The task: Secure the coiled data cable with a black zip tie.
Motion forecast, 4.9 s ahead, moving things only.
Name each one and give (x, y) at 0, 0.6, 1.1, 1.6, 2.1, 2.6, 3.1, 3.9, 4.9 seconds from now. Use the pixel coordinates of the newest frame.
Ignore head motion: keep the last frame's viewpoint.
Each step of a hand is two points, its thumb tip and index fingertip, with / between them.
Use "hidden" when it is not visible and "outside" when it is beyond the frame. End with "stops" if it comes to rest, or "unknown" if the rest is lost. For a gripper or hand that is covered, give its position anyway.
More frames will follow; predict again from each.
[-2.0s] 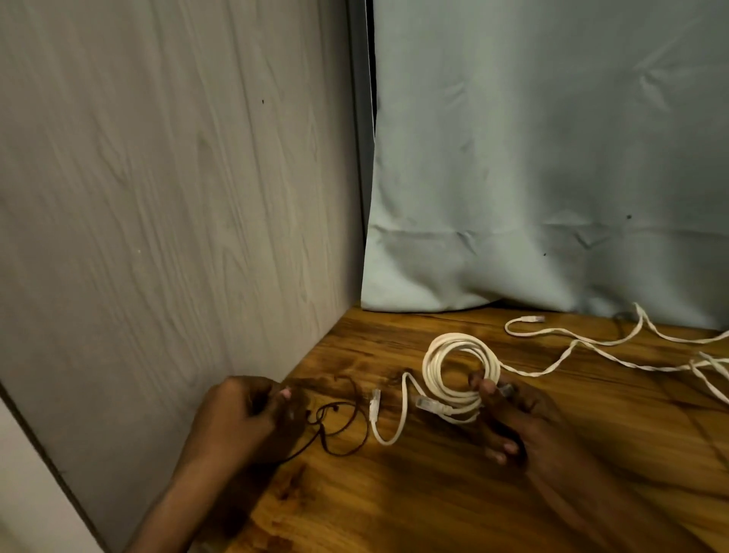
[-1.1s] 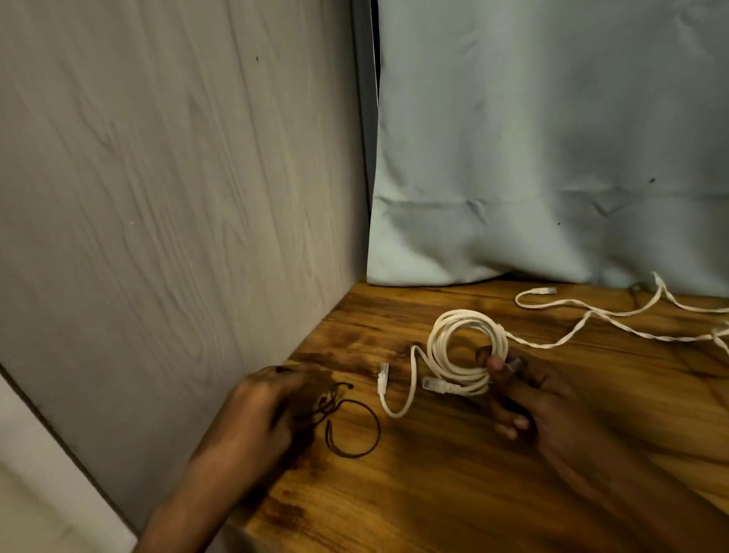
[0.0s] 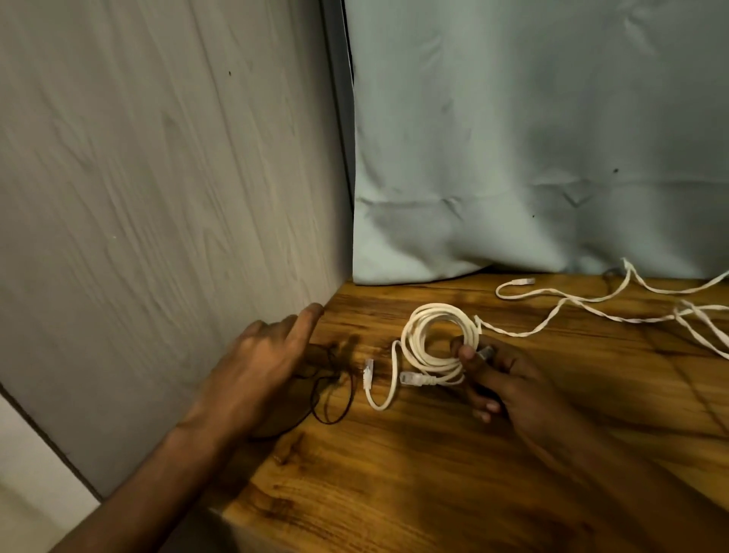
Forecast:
coiled white data cable: (440, 341) (449, 336) (481, 309) (504, 304) (508, 303) (540, 294) (517, 288) (509, 284) (503, 303)
black zip tie: (328, 356) (379, 309) (435, 460) (444, 456) (490, 423) (510, 346) (511, 356) (495, 309) (548, 292)
looped black zip tie: (333, 396) (389, 385) (391, 371) stops
left hand: (296, 365)/(316, 312) (332, 326)/(340, 312) (415, 411)/(430, 407) (425, 435)/(467, 407) (497, 431)/(501, 425) (539, 277)/(550, 291) (514, 304)/(526, 303) (489, 278)/(522, 288) (529, 305)/(534, 329)
right hand: (458, 351)/(437, 355) (468, 340)/(450, 345) (498, 318)/(490, 338) (518, 312)/(516, 329) (523, 311)/(521, 327) (548, 305)/(544, 316) (529, 309)/(521, 303) (522, 310)/(505, 295) (523, 302)/(508, 280)

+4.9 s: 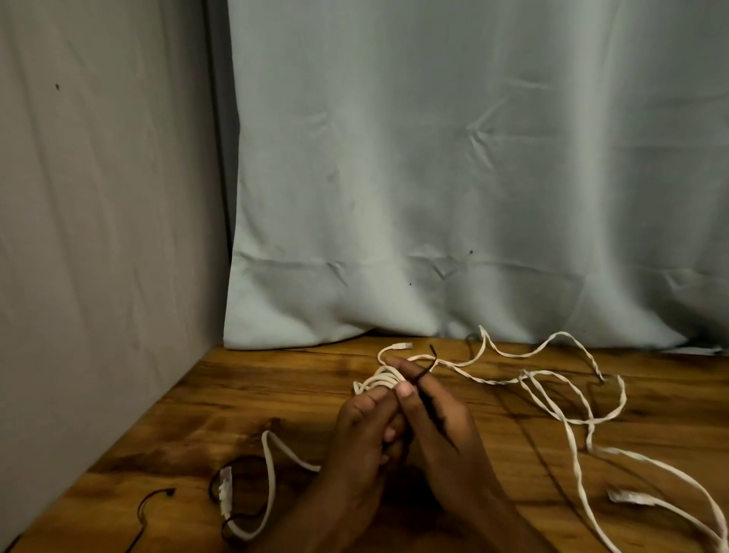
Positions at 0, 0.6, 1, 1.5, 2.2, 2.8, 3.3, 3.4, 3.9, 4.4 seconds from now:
coiled white data cable: (380, 383) (386, 396) (446, 418) (432, 433) (435, 443) (433, 452) (420, 475) stops
black zip tie: (421, 372) (423, 378) (451, 397) (427, 405) (416, 375) (421, 385) stops
left hand: (405, 387)/(410, 411) (409, 396)/(413, 422) (424, 407)/(433, 404) (407, 370)/(419, 374) (418, 382)/(437, 395) (417, 393)/(435, 409) (407, 394)/(423, 407) (411, 395)/(427, 408) (409, 390)/(426, 403) (410, 397)/(426, 413)
right hand: (398, 383)/(385, 357) (408, 385)/(388, 365) (466, 361)/(443, 360) (447, 366)/(424, 366) (434, 374)/(415, 384) (433, 380)/(427, 399) (410, 406)/(408, 410) (410, 425)/(422, 431) (415, 395)/(405, 390) (417, 385)/(415, 391)

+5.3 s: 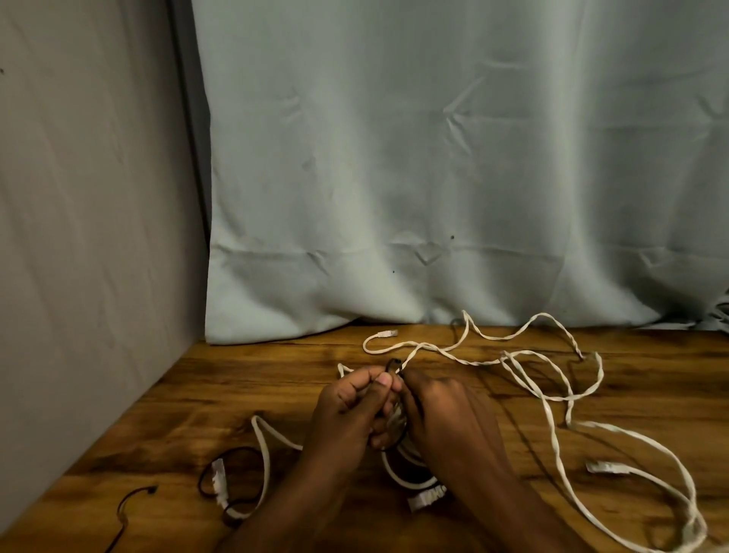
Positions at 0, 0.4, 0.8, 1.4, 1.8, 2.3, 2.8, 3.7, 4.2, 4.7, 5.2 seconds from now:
coiled white data cable: (402, 454) (403, 456) (404, 455) (411, 460) (407, 459) (407, 459) (405, 458) (407, 459) (403, 469) (409, 456) (420, 458)
black zip tie: (394, 366) (394, 366) (396, 367) (399, 377) (398, 378) (395, 383) (396, 384) (389, 415) (378, 430) (393, 424) (402, 424)
left hand: (387, 376)/(403, 391) (387, 376)/(405, 389) (392, 381)/(407, 395) (399, 401)/(413, 414) (392, 382)/(399, 377) (390, 389)/(402, 412) (394, 379)/(403, 403) (385, 374)/(392, 393) (365, 370)/(372, 376) (371, 371)/(375, 373) (374, 369)/(379, 374)
right hand: (394, 376)/(392, 379) (393, 377)/(388, 375) (397, 376)/(393, 371) (398, 377)/(400, 378) (396, 381)/(393, 377) (396, 381)/(394, 381) (391, 388)/(389, 380) (393, 383)/(393, 389) (376, 393)/(364, 380) (382, 372)/(378, 378) (384, 384)/(377, 391)

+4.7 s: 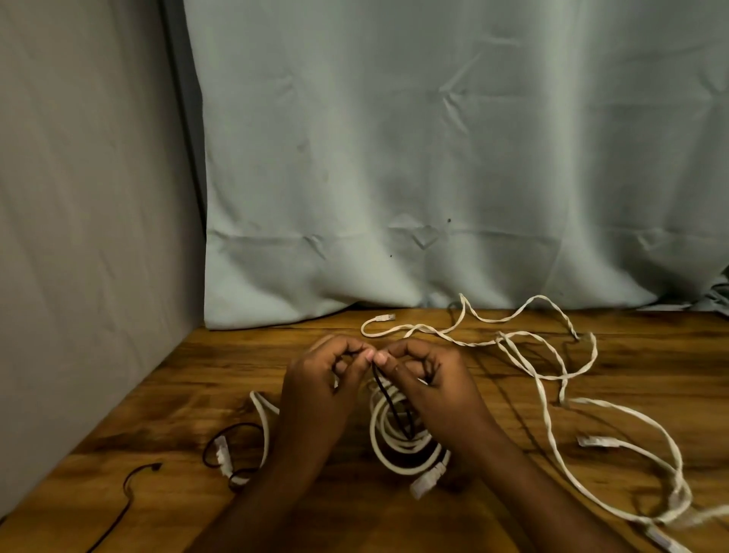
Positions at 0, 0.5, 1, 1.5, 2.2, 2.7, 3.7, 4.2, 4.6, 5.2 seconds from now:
coiled white data cable: (404, 431) (415, 433) (411, 457) (397, 421) (362, 405) (412, 389) (410, 412) (397, 400) (404, 408) (425, 414)
black zip tie: (390, 401) (398, 401) (336, 378) (340, 329) (379, 331) (410, 344) (412, 330) (413, 309) (426, 300) (415, 340)
left hand: (368, 350)/(372, 352) (371, 348)/(375, 354) (263, 303)/(275, 306) (281, 306)/(282, 295) (366, 373)/(377, 367) (415, 407)/(408, 346) (404, 374)/(398, 381) (395, 365)/(396, 376) (410, 373)/(409, 383) (428, 399)/(432, 379)
right hand: (378, 352)/(375, 357) (380, 363)/(373, 370) (367, 397)/(360, 403) (373, 387)/(364, 382) (339, 383)/(349, 337) (443, 315)/(413, 326) (411, 336)/(408, 339) (405, 338)/(405, 342) (414, 325)/(419, 332) (409, 349)/(412, 346)

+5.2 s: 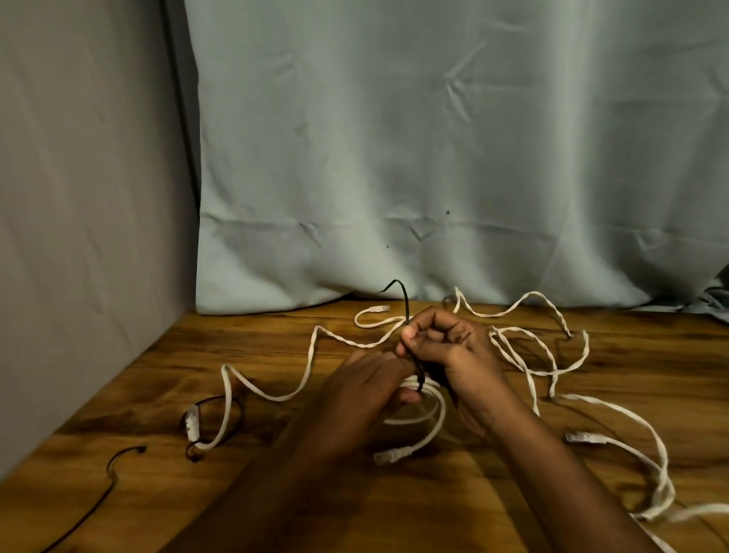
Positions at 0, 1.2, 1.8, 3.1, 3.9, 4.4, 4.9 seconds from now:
coiled white data cable: (415, 405) (388, 380) (381, 392) (405, 397) (392, 378) (383, 379) (372, 386)
black zip tie: (408, 331) (376, 375) (399, 366) (408, 360) (389, 349) (380, 364) (378, 373)
left hand: (418, 390)/(423, 371) (375, 341)/(383, 365) (379, 344)/(390, 342) (392, 366)/(400, 349) (379, 347)/(384, 343) (373, 352)/(376, 383) (378, 352)/(385, 361)
right hand: (401, 340)/(404, 337) (382, 362)/(380, 325) (398, 345)/(397, 352) (392, 372)/(384, 364) (385, 347)/(380, 358) (389, 363)/(382, 340) (381, 357)/(383, 357)

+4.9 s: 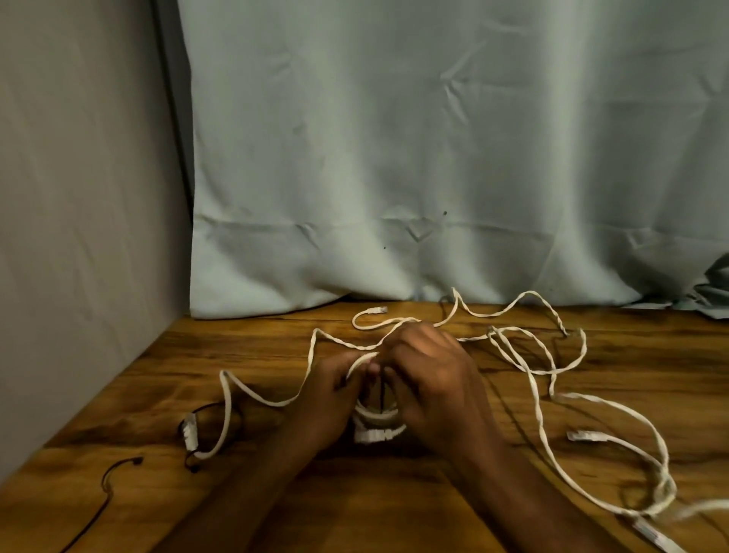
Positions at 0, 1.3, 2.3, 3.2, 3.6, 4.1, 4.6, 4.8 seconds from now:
coiled white data cable: (376, 390) (389, 402) (403, 404) (384, 377) (382, 372) (379, 373) (374, 379) (373, 378)
black zip tie: (382, 376) (410, 354) (412, 378) (378, 355) (377, 347) stops
left hand: (381, 355)/(387, 363) (389, 370)/(394, 382) (395, 373)/(401, 344) (369, 349)/(377, 345) (369, 344)/(377, 337) (368, 343)/(381, 359) (365, 348)/(385, 363) (364, 346)/(384, 355)
right hand: (384, 360)/(386, 360) (399, 349)/(400, 365) (408, 394)/(389, 395) (384, 362)/(377, 351) (389, 352)/(381, 341) (387, 351)/(378, 328) (377, 385)/(366, 376) (375, 378)/(366, 367)

